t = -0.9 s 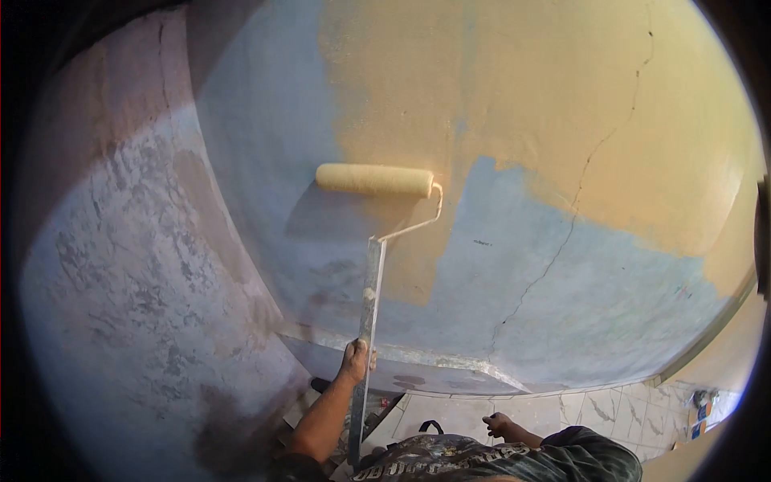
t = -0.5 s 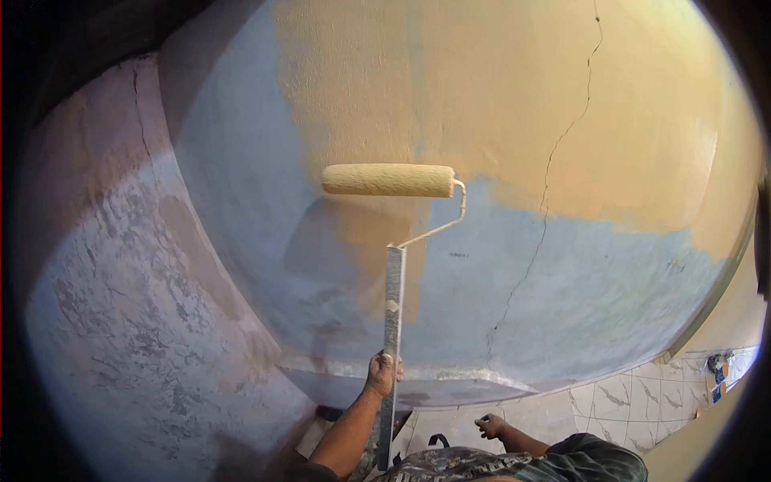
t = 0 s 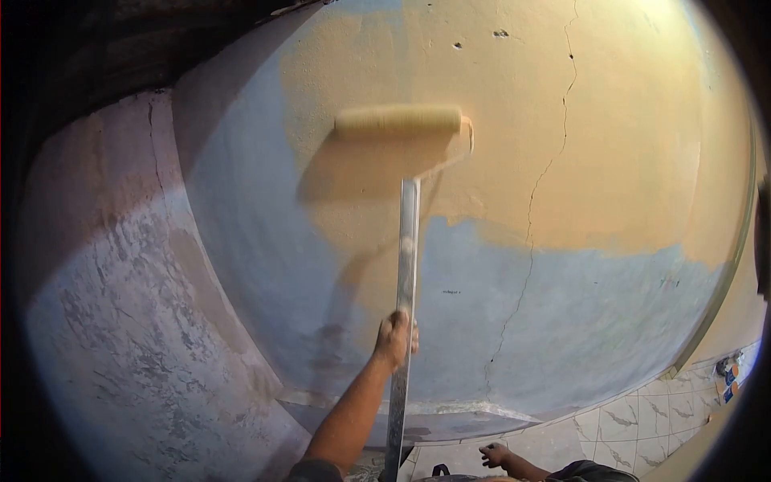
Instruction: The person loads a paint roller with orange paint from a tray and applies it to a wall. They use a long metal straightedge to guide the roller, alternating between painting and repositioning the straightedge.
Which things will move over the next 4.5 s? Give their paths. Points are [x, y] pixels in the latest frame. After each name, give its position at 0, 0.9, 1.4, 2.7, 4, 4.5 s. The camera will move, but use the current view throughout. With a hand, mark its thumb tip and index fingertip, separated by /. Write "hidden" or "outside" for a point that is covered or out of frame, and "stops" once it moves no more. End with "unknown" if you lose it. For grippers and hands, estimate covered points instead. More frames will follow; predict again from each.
paint roller on long metal pole: [407, 245] [407, 116] [409, 73] [431, 346] [430, 154] [430, 112]
left hand: [401, 305]/[407, 326] [395, 181]/[416, 218] [401, 132]/[423, 168] [424, 382]/[432, 392] [431, 228]/[441, 233] [403, 256]/[461, 266]
right hand: [477, 448]/[480, 452] [390, 404]/[384, 403] [387, 380]/[388, 367] [416, 472]/[420, 472] [410, 413]/[428, 409] [418, 393]/[433, 383]

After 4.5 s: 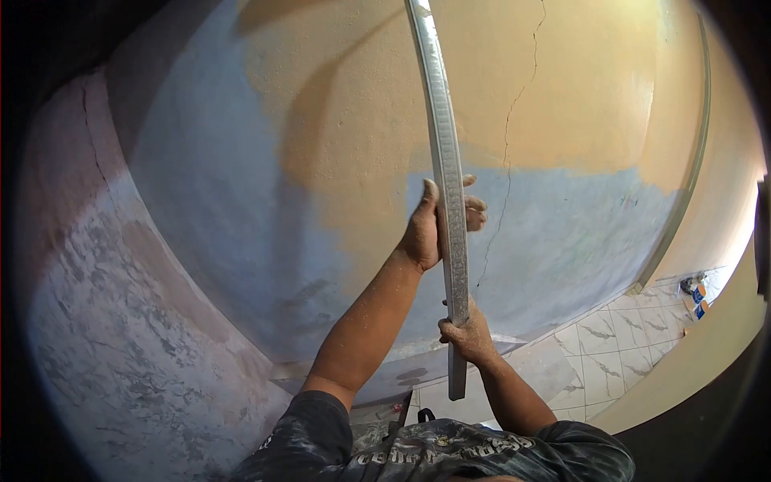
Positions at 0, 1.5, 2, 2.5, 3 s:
paint roller on long metal pole: [428, 36] [428, 167] [426, 303] [429, 284] [432, 291]
left hand: [422, 176]/[469, 182] [438, 202]/[450, 204] [440, 312]/[446, 313] [439, 297]/[444, 301] [442, 305]/[448, 309]
right hand: [443, 323]/[452, 310] [446, 410]/[456, 402] [436, 425]/[450, 422] [428, 415]/[442, 413] [430, 422]/[443, 418]

